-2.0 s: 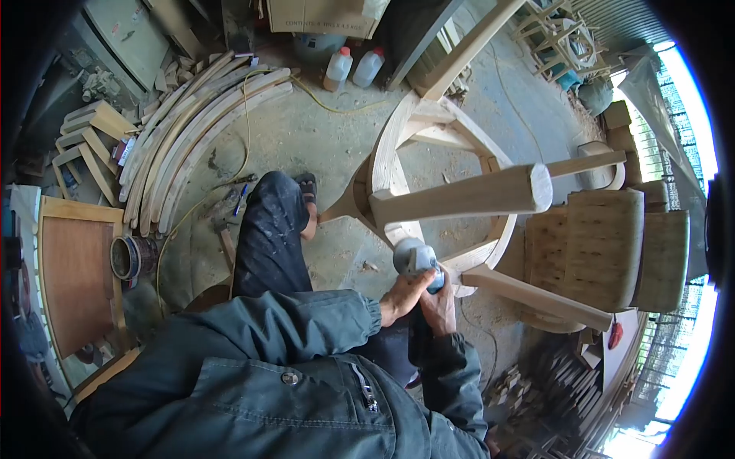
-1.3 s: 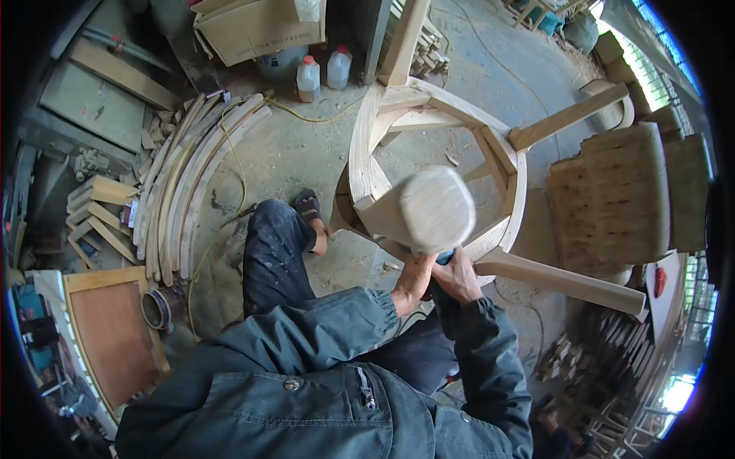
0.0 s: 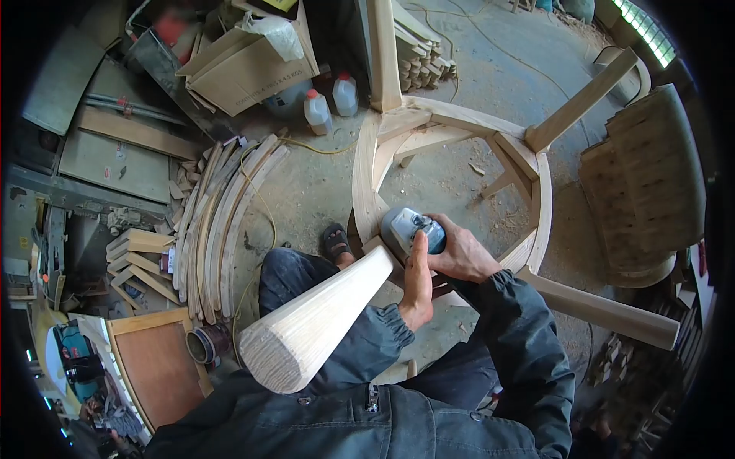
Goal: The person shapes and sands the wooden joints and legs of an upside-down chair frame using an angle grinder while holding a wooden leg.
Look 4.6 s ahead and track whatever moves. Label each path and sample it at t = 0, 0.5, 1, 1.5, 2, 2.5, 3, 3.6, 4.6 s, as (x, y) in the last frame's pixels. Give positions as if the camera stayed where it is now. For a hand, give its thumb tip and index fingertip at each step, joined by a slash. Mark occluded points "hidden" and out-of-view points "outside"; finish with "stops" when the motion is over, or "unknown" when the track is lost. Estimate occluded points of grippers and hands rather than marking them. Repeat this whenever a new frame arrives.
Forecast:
angle grinder: (420, 234) (447, 268) (421, 235) (416, 228) (446, 272) (419, 232) (436, 255) (404, 209) (399, 195)
left hand: (415, 234)/(429, 242) (442, 270)/(461, 275) (418, 237)/(436, 243) (410, 232)/(427, 238) (444, 275)/(464, 279) (416, 234)/(433, 240) (432, 258)/(454, 261) (398, 210)/(417, 218) (393, 196)/(410, 207)
right hand: (414, 257)/(427, 218) (443, 295)/(455, 254) (418, 259)/(429, 221) (413, 251)/(424, 213) (445, 299)/(456, 256) (416, 254)/(427, 217) (434, 281)/(445, 240) (401, 230)/(414, 196) (396, 212)/(409, 184)

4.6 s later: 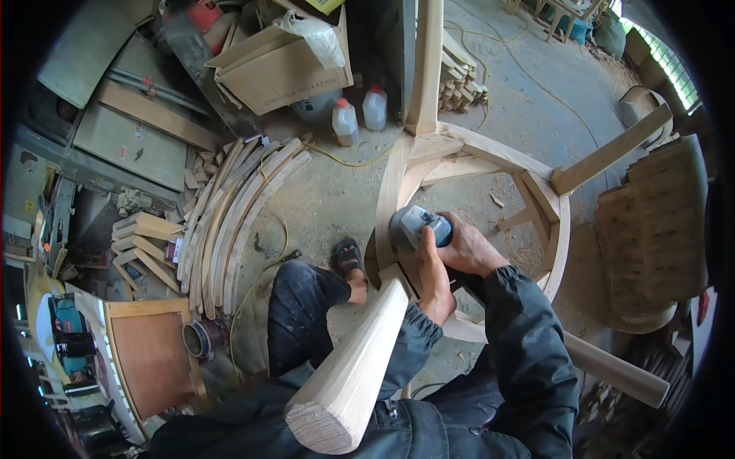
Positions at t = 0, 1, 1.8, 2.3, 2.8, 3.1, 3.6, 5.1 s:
angle grinder: (426, 228) (421, 217) (426, 228) (414, 239) (426, 236) (440, 278) (477, 336) (489, 350)
left hand: (421, 230)/(434, 239) (415, 228)/(424, 230) (418, 240)/(435, 241) (409, 255)/(429, 251) (420, 248)/(438, 248) (430, 293)/(447, 289) (471, 348)/(472, 346) (479, 351)/(478, 355)
right hand: (422, 247)/(437, 218) (414, 239)/(432, 205) (421, 249)/(442, 217) (416, 262)/(423, 226) (422, 258)/(438, 225) (432, 302)/(457, 269) (459, 353)/(488, 333) (476, 361)/(502, 355)

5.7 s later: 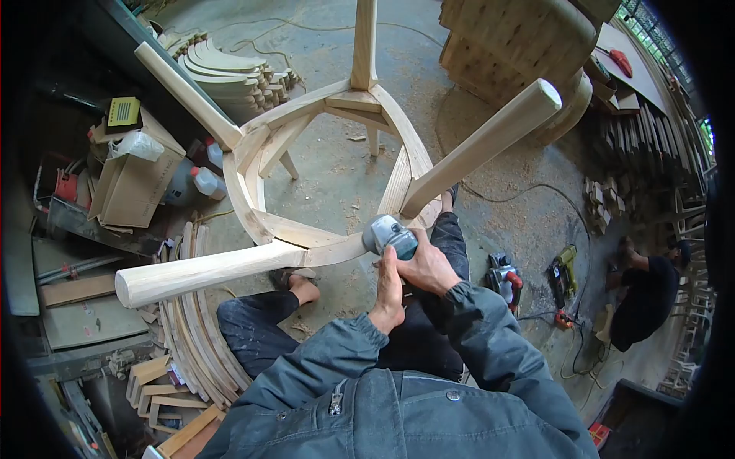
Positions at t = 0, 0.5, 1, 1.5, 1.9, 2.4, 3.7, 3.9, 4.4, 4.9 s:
angle grinder: (395, 240) (411, 242) (410, 239) (379, 254) (347, 257) (348, 253) (452, 290) (463, 296) (492, 312) (489, 323)
wooden chair frame with round seat and four legs: (330, 173) (330, 173) (330, 173) (330, 173) (330, 173) (330, 173) (310, 163) (305, 161) (308, 166) (352, 196)
left hand: (385, 249)/(402, 251) (401, 251)/(414, 255) (403, 244)/(414, 247) (371, 265)/(391, 265) (337, 267)/(360, 263) (337, 263)/(364, 260) (210, 217)/(204, 224) (183, 204)/(171, 201) (420, 185)/(392, 172) (358, 347)/(346, 335)
right hand: (385, 258)/(414, 231) (400, 257)/(428, 236) (402, 253)/(430, 232) (368, 273)/(399, 246) (335, 279)/(367, 248) (338, 273)/(370, 240) (459, 283)/(454, 273) (478, 283)/(463, 275) (521, 297)/(491, 291) (521, 310)/(488, 300)

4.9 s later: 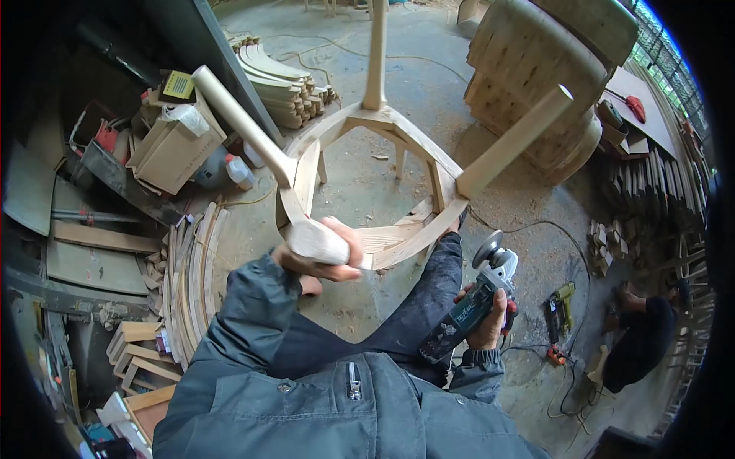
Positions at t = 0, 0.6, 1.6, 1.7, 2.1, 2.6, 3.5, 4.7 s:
angle grinder: (474, 303) (393, 257) (329, 257) (332, 254) (336, 253) (364, 243) (381, 227) (337, 206)
wooden chair frame with round seat and four legs: (370, 186) (346, 176) (351, 182) stops
left hand: (355, 279)/(347, 268) (262, 200)/(258, 197) (319, 253)/(345, 261) (324, 251)/(343, 251) (328, 250)/(351, 258) (363, 239)/(378, 237) (379, 224)/(393, 230) (330, 204)/(353, 210)
right hand: (504, 290)/(475, 284) (384, 265)/(396, 246) (328, 277)/(338, 242) (328, 271)/(338, 239) (332, 269)/(343, 240) (361, 258)/(378, 232) (377, 244)/(389, 218) (332, 220)/(346, 198)

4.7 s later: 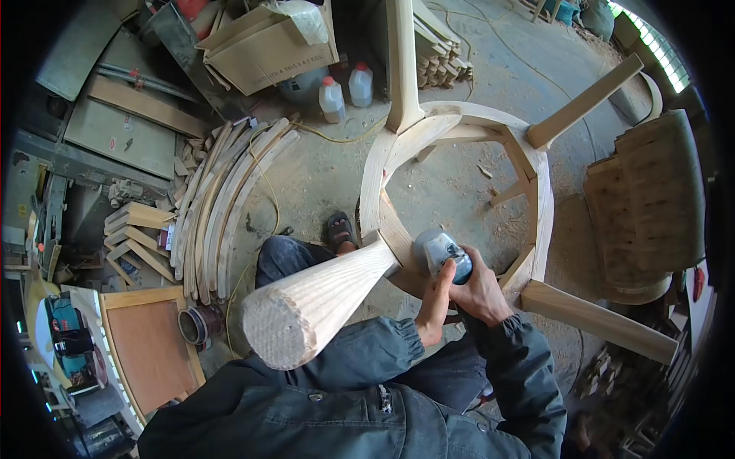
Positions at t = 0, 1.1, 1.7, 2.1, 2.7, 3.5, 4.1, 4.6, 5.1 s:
angle grinder: (448, 257) (406, 214) (404, 209) (404, 213) (406, 193) (403, 172) (398, 179) (404, 204) (393, 188)
left hand: (446, 260)/(458, 265) (402, 218)/(421, 230) (401, 209)/(419, 223) (400, 211)/(416, 227) (400, 196)/(411, 209) (396, 182)/(411, 184) (397, 189)/(413, 197) (403, 215)/(424, 217) (390, 201)/(410, 203)
right hand: (437, 279)/(461, 249) (402, 235)/(417, 201) (399, 230)/(416, 197) (396, 233)/(418, 204) (399, 212)/(419, 187) (398, 189)/(417, 163) (398, 203)/(408, 174) (408, 228)/(411, 196) (396, 211)/(395, 176)

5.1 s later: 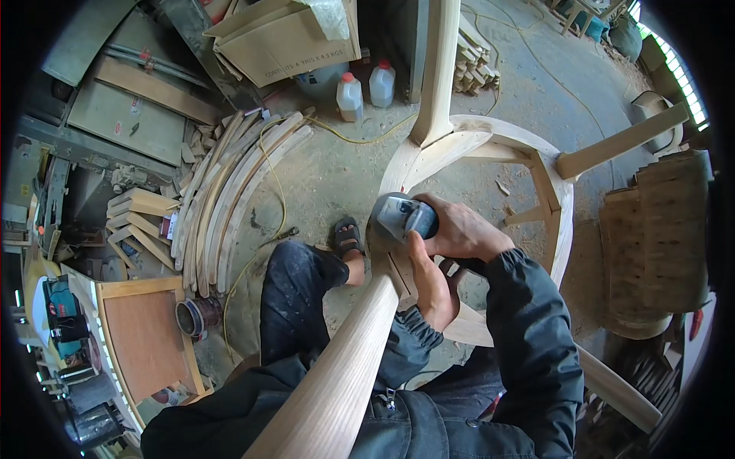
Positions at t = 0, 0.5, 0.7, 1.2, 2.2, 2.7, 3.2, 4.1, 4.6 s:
angle grinder: (411, 218) (393, 228) (427, 231) (428, 265) (428, 247) (428, 239) (466, 292) (451, 297) (485, 309)
left hand: (407, 235)/(427, 231) (394, 247)/(415, 231) (426, 246)/(444, 241) (422, 278)/(447, 278) (442, 299)/(456, 297) (422, 247)/(434, 251) (462, 300)/(480, 300) (446, 311)/(473, 303) (483, 321)/(492, 316)
right hand: (413, 248)/(415, 203) (405, 258)/(394, 215) (431, 259)/(432, 215) (423, 295)/(443, 252) (439, 313)/(457, 274) (421, 266)/(442, 230) (456, 319)/(478, 280) (448, 333)/(464, 283) (471, 346)/(494, 299)

